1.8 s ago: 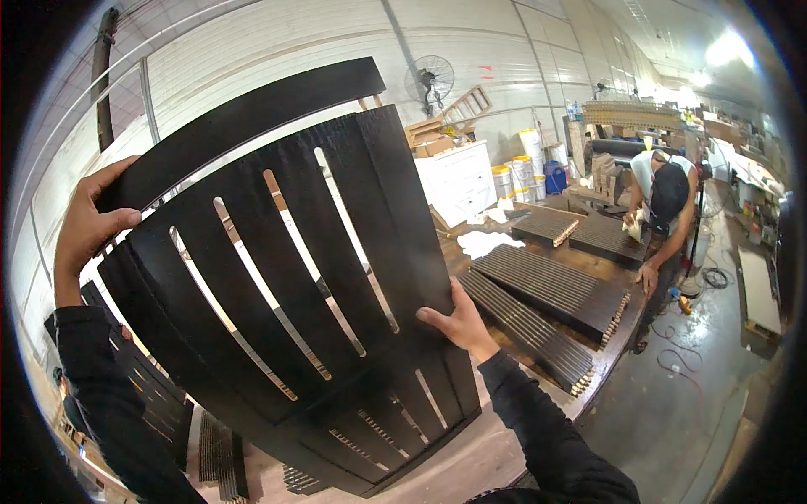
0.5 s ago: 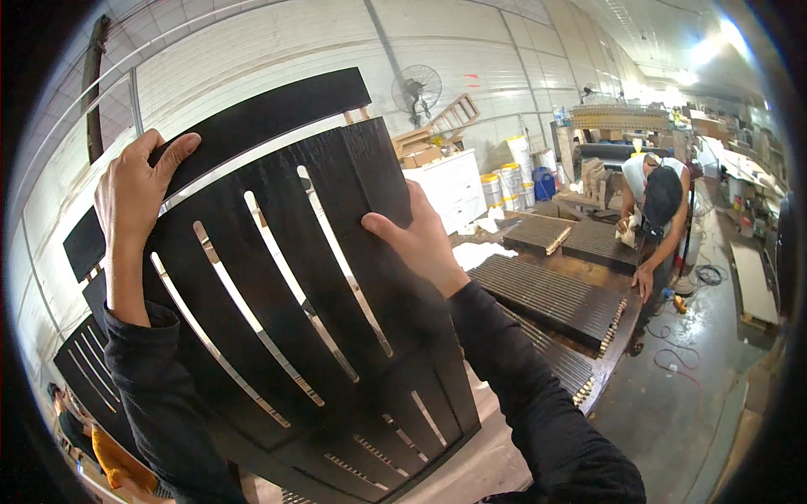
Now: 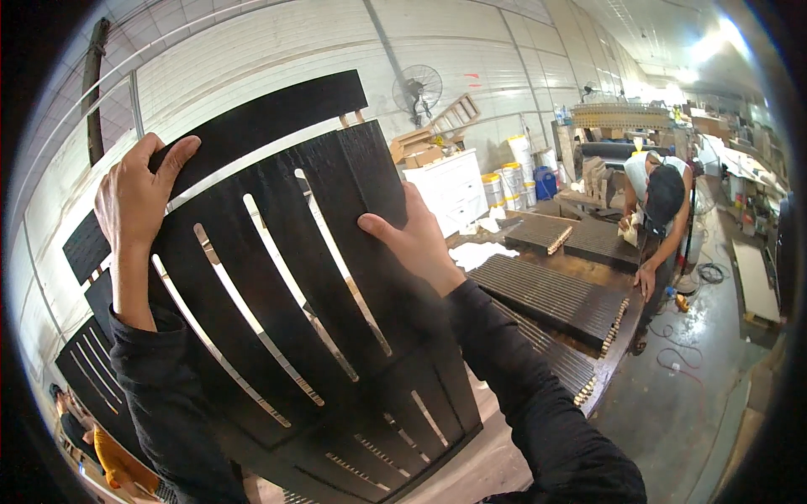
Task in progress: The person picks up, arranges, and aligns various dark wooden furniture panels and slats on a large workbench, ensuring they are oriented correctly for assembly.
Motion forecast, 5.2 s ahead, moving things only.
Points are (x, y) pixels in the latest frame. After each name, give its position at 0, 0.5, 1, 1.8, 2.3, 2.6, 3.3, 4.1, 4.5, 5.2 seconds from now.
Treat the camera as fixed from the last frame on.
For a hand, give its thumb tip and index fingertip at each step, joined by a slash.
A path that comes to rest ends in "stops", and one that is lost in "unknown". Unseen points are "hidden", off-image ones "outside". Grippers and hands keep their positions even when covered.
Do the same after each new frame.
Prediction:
dark wooden end rail: (199, 149) (191, 148) (192, 148) (195, 151) (189, 153) (189, 157) (189, 153) (188, 152) (199, 143) (217, 141)
left hand: (194, 139)/(157, 168) (194, 138)/(156, 168) (193, 139)/(154, 163) (192, 140)/(157, 171) (192, 136)/(152, 172) (192, 138)/(156, 172) (186, 139)/(154, 166) (189, 141)/(147, 167) (252, 113)/(189, 147) (235, 107)/(186, 154)
right hand: (361, 219)/(390, 184) (363, 220)/(389, 178) (371, 54)/(340, 60) (365, 66)/(346, 65) (361, 110)/(348, 116) (349, 125)/(341, 125) (369, 52)/(338, 58) (377, 64)/(359, 63) (377, 145)/(361, 152) (362, 160)/(367, 158)

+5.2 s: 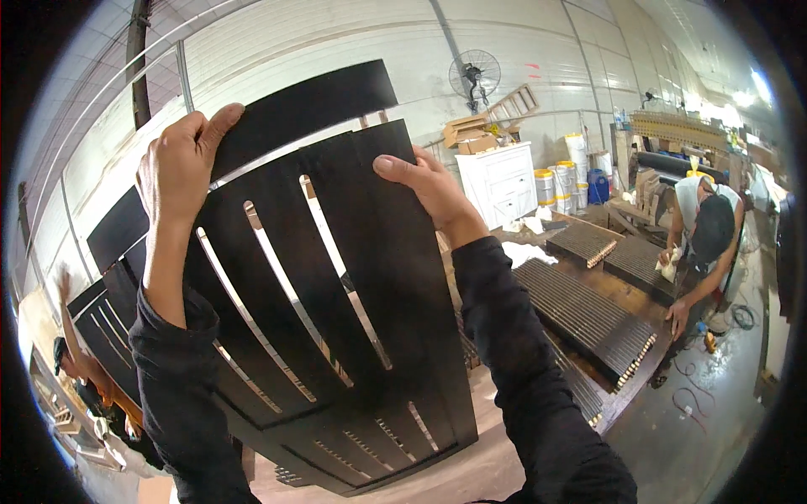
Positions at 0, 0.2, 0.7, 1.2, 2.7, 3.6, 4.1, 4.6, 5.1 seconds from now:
dark slotted door panel: (309, 328) (314, 327) (317, 325) (315, 324) (306, 347) (271, 462) (300, 481) (260, 497) outside
dark wooden end rail: (227, 141) (226, 140) (237, 144) (228, 136) (209, 137) (206, 475) outside outside outside
left hand: (241, 108)/(198, 153) (235, 108)/(196, 150) (241, 114)/(202, 155) (233, 104)/(197, 148) (279, 88)/(227, 118) (38, 350)/(46, 355) outside outside/(199, 495) outside
right hand: (380, 161)/(395, 155) (379, 163)/(385, 153) (375, 161)/(391, 153) (377, 158)/(388, 150) (414, 52)/(386, 40) (413, 340)/(419, 283) (328, 454)/(312, 420) (287, 475)/(275, 446) outside/(201, 484)

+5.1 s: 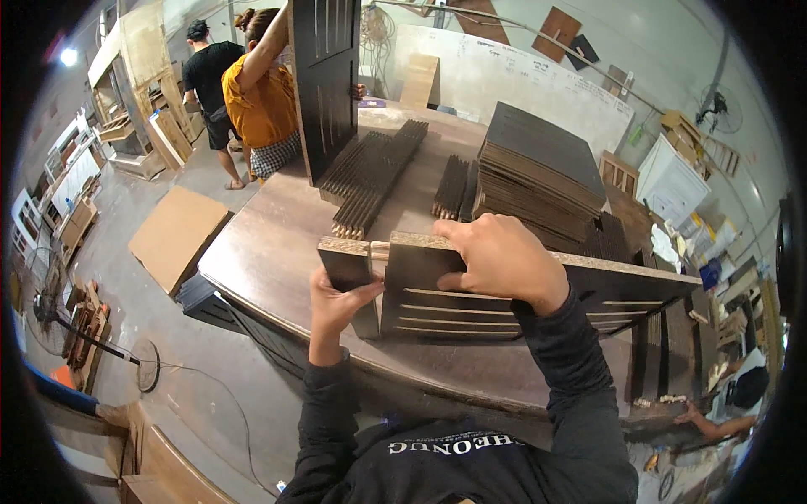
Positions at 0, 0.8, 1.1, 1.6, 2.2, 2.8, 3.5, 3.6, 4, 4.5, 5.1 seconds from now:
dark slotted door panel: (530, 302) (553, 302) (553, 302) (559, 309) (572, 321) (579, 317) (585, 315) (587, 314) (575, 307) (521, 312) (489, 299)
dark wooden end rail: (356, 287) (344, 285) (334, 278) (327, 287) (360, 311) (382, 305) (370, 294) (354, 291) (342, 283) (305, 316) (333, 342)
left hand: (377, 283)/(366, 265) (352, 262)/(343, 248) (337, 256)/(326, 229) (328, 265)/(312, 226) (371, 289)/(345, 264) (385, 283)/(367, 266) (385, 290)/(381, 272) (385, 311)/(379, 291) (395, 336)/(389, 324) (359, 385)/(353, 377) (363, 392)/(360, 385)
right hand: (446, 284)/(443, 236) (420, 276)/(437, 254) (418, 278)/(433, 256) (423, 272)/(436, 254) (447, 298)/(462, 280) (471, 295)/(475, 279) (465, 290)/(479, 261) (464, 287)/(482, 258) (481, 280)/(481, 255) (401, 293)/(402, 255) (380, 289)/(376, 253)

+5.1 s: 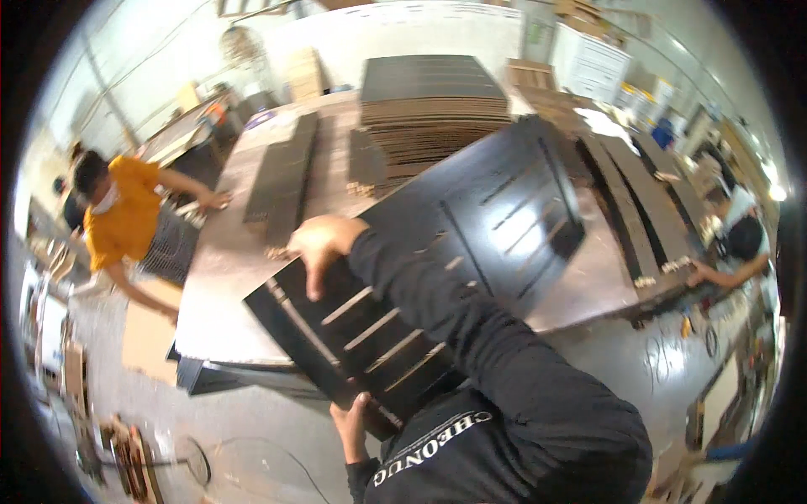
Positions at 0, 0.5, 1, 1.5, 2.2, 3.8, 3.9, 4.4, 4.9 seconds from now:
dark slotted door panel: (435, 252) (446, 280) (446, 291) (452, 267) (465, 270) (582, 325) (598, 282) (540, 240) (494, 261)
dark wooden end rail: (313, 359) (314, 343) (340, 331) (350, 318) (327, 313) (303, 338) (293, 298) (276, 277) (329, 275)
left hand: (361, 393)/(357, 387) (360, 380)/(360, 381) (373, 363)/(374, 360) (386, 359)/(375, 359) (366, 367)/(360, 360) (314, 369)/(305, 342) (290, 320)/(306, 306) (292, 283)/(298, 280) (339, 285)/(331, 271)
right hand: (321, 294)/(306, 261) (329, 287)/(316, 254) (347, 279)/(327, 272) (387, 254)/(373, 215) (555, 317)/(566, 314) (638, 300)/(640, 289) (637, 279)/(643, 276) (502, 268)/(576, 173) (475, 265)/(474, 216)

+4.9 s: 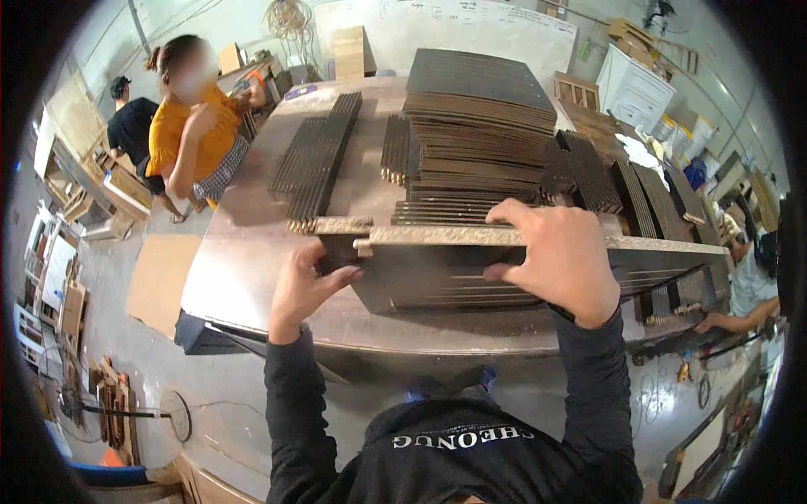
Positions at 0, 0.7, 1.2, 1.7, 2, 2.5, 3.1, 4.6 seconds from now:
dark slotted door panel: (517, 271) (520, 256) (547, 256) (566, 253) (568, 249) (567, 245) (530, 257) (544, 249)
dark wooden end rail: (347, 258) (343, 259) (344, 261) (335, 250) (335, 253) (330, 243) (329, 244) (295, 236)
left hand: (355, 270)/(350, 255) (342, 253)/(342, 244) (349, 247)/(338, 228) (331, 237)/(320, 212) (334, 227)/(318, 205) (332, 227)/(320, 202) (337, 228)/(327, 206) (360, 283)/(347, 260)
right hand: (497, 271)/(505, 223) (493, 252)/(507, 214) (471, 253)/(503, 221) (466, 233)/(497, 216) (463, 230)/(493, 211) (456, 229)/(478, 186) (378, 210)/(387, 205) (591, 218)/(615, 181)

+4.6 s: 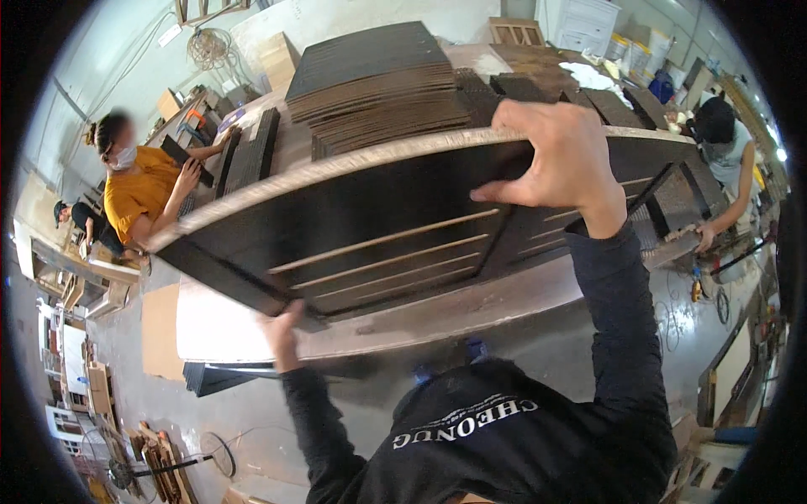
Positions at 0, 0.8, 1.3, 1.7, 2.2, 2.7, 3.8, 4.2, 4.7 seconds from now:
dark slotted door panel: (454, 227) (468, 29) (456, 6) (408, 26) outside outside (424, 3) (419, 3) outside
right hand: (480, 185)/(501, 128) (567, 113)/(583, 88) (638, 9)/outside unknown

